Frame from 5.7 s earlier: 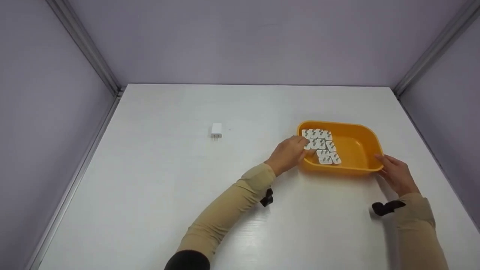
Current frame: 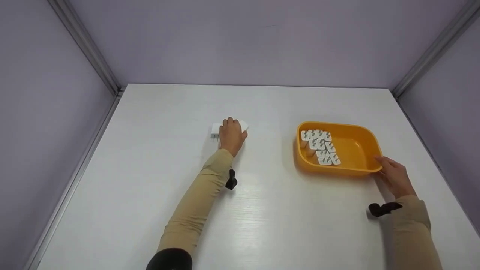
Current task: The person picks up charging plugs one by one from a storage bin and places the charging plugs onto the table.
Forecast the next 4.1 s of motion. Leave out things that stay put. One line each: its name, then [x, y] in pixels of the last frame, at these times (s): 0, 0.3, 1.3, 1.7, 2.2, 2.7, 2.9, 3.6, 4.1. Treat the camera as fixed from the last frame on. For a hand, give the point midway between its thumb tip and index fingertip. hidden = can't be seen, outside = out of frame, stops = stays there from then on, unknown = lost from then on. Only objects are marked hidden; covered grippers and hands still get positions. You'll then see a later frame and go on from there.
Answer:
white charging plug: [242, 126] [239, 128] hidden hidden [230, 131] stops
left hand: [241, 127] [237, 129] [233, 130] [234, 130] [256, 133] [289, 142] [298, 145] [307, 147] unknown

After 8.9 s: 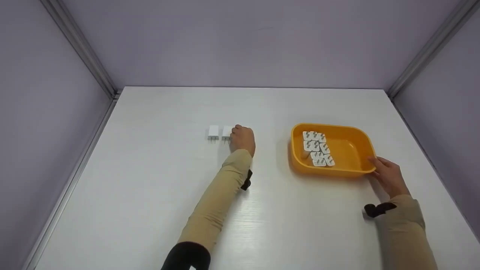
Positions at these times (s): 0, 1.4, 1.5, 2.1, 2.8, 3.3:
left hand: [243, 131] [256, 128] [259, 129] [274, 132] [286, 132] unknown

